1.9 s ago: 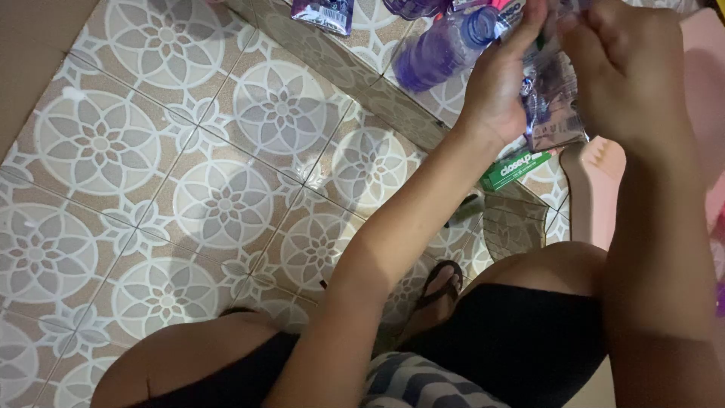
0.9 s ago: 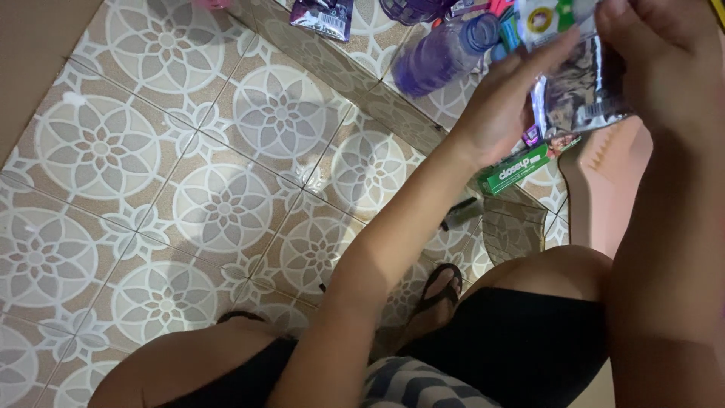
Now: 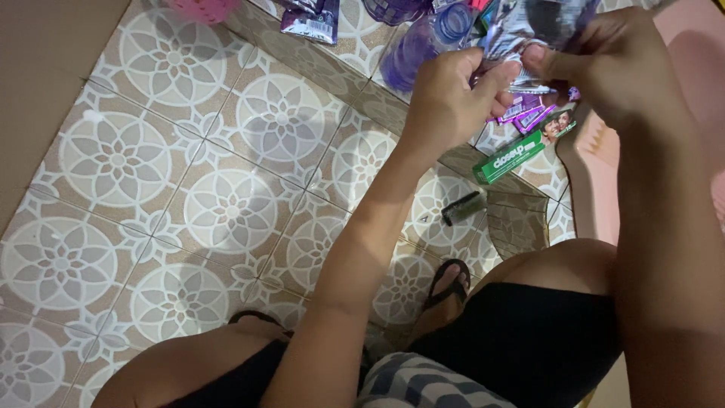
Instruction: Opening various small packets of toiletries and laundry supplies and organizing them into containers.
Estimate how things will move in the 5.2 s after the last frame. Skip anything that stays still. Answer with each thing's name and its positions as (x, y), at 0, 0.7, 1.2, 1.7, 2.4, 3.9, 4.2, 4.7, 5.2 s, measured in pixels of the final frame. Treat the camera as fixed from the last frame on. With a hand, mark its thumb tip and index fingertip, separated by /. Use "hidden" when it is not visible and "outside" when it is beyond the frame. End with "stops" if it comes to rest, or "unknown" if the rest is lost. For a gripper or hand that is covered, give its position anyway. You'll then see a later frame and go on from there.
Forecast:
silver and purple foil sachet: (542, 40) (554, 51) (550, 73) (517, 103) (478, 88) (449, 81) (462, 77) (611, 31) outside
left hand: (518, 67)/(506, 81) (512, 74)/(477, 97) (518, 78)/(493, 106) (518, 83)/(506, 74) (514, 48)/(518, 57) (496, 16)/(532, 10) (492, 25)/(526, 21) (527, 30)/(509, 3) (383, 13)/outside
right hand: (530, 62)/(538, 61) (537, 55)/(540, 54) (539, 69)/(550, 68) (526, 92)/(536, 73) (536, 31)/(546, 11) (551, 15)/(523, 12) (560, 12)/(540, 7) outside (516, 9)/outside

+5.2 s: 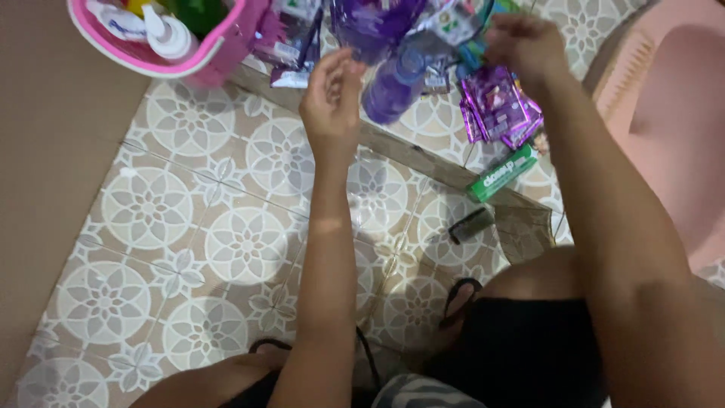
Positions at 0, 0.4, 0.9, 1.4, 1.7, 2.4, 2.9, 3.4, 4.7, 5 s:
silver and purple foil sachet: (451, 20) (442, 26) (403, 32) (395, 23) (400, 22) (437, 53) stops
silver and purple foil sachet: (292, 25) (292, 25) (292, 25) (293, 36) (297, 37) (298, 66) (340, 79) (437, 162) (470, 201) (468, 202)
small pink-handled scissors: hidden hidden hidden hidden hidden hidden outside (535, 189) (508, 173) (490, 176)
left hand: (352, 68)/(347, 49) (314, 89)/(307, 81) (292, 68)/(270, 51) (298, 76)/(250, 46) (293, 66)/(273, 53) (300, 93)/(285, 80) (360, 117)/(322, 59) (439, 129)/(441, 119) (474, 173)/(477, 169) (478, 178)/(474, 172)
right hand: (491, 37)/(491, 24) (467, 23)/(458, 6) (466, 30)/(460, 8) (472, 24)/(463, 17) (470, 41)/(465, 25) (462, 35)/(462, 16) (575, 1)/outside (560, 200)/(533, 171) (510, 186)/(502, 180) (498, 190)/(493, 181)

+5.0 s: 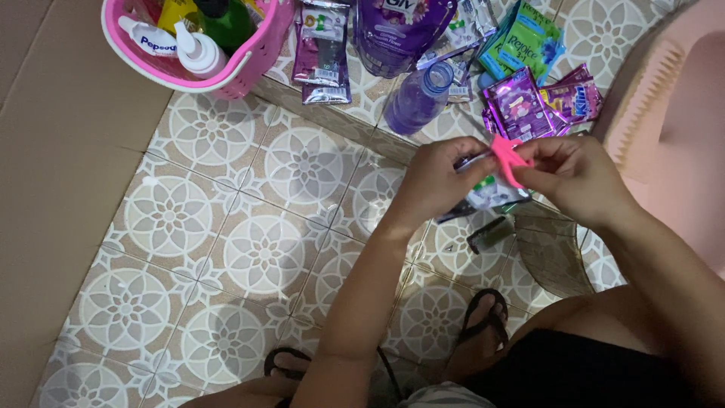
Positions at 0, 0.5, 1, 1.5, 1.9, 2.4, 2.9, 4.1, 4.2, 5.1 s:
silver and purple foil sachet: (485, 188) (475, 159) (461, 168) (460, 178) (459, 185) (482, 168) (454, 139) (535, 68) (525, 71) (494, 68)
small pink-handled scissors: (507, 160) (541, 141) (538, 180) (532, 177) (536, 185) (546, 167) (531, 91) (475, 115) stops
left hand: (495, 162)/(490, 156) (473, 141)/(466, 133) (461, 149)/(454, 140) (464, 161)/(451, 150) (466, 169)/(456, 157) (490, 150)/(479, 145) (447, 127)/(440, 128) (526, 61)/(540, 61) (515, 63)/(527, 54) (516, 54)/(537, 56)
right hand: (516, 174)/(510, 165) (534, 154)/(532, 143) (539, 196)/(528, 179) (536, 195)/(533, 190) (546, 199)/(537, 196) (556, 180)/(550, 181) (534, 90)/(553, 86) (546, 65)/(557, 55) (538, 60)/(553, 50) (542, 52)/(532, 52)

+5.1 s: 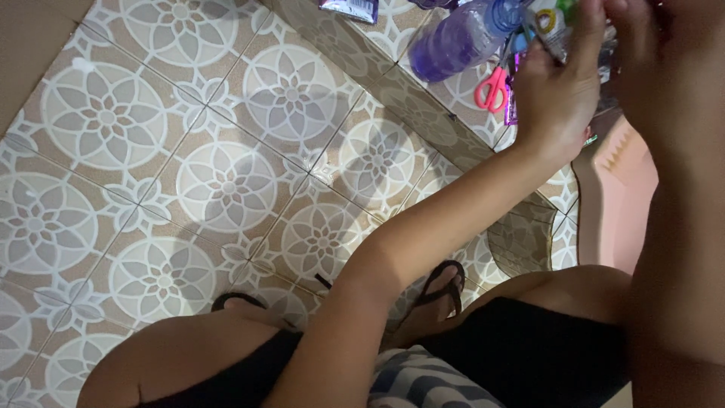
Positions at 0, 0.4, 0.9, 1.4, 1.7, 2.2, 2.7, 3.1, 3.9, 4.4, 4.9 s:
silver and purple foil sachet: (561, 28) (556, 25) (555, 23) (550, 18) (552, 22) (554, 21) (556, 19) (556, 20) (556, 17) (555, 12) (557, 9)
left hand: (588, 19)/(598, 31) (594, 14)/(610, 30) (586, 8)/(600, 25) (587, 6)/(600, 53) (585, 10)/(607, 48) (589, 13)/(603, 53) (592, 8)/(610, 48) (590, 10)/(607, 68) (584, 13)/(599, 67) (581, 14)/(592, 83) (570, 21)/(607, 43)
right hand: (636, 19)/(619, 18) (640, 17)/(625, 18) (646, 5)/(627, 7) (639, 21)/(629, 10) (620, 4)/(623, 7) (628, 9)/(621, 4) outside/(623, 9) (635, 2)/(621, 7) outside/(613, 10) outside outside

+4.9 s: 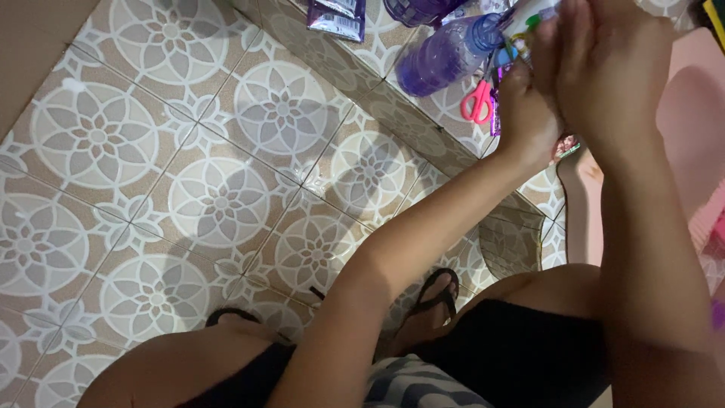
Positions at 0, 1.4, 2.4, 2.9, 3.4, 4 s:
silver and purple foil sachet: (530, 27) (549, 58) (551, 62) (576, 59) (586, 44) (565, 46)
left hand: (544, 38)/(579, 58) (554, 17)/(575, 19) (512, 21)/(557, 16) (577, 103)/(581, 105) (553, 87)/(546, 46) (532, 77)/(512, 98)
right hand: (584, 16)/(571, 18) (599, 9)/(584, 15) (594, 7)/(579, 7) outside/(610, 21) (599, 71)/outside (553, 89)/(556, 81)

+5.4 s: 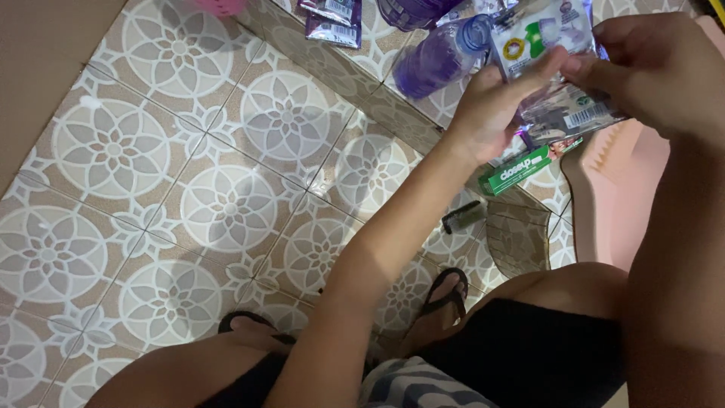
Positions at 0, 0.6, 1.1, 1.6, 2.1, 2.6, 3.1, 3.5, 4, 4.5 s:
silver and purple foil sachet: (553, 68) (549, 63) (546, 66) (544, 69) (547, 70) (548, 72) (550, 72) (556, 56) (546, 51) (546, 53)
left hand: (547, 73)/(559, 71) (535, 40)/(552, 36) (496, 33)/(525, 28) (548, 42)/(558, 33) (539, 28)/(558, 19) (518, 20)/(544, 1) (500, 27)/(532, 18) (549, 91)/(544, 90) (529, 94)/(506, 95) (525, 94)/(500, 104)
right hand: (568, 67)/(575, 62) (569, 43)/(572, 58) (559, 47)/(564, 61) (564, 42)/(560, 58) (567, 43)/(566, 61) (567, 43)/(561, 52) (565, 39)/(561, 52) (584, 32)/(575, 30) (543, 107)/(553, 95) (543, 96)/(561, 80)

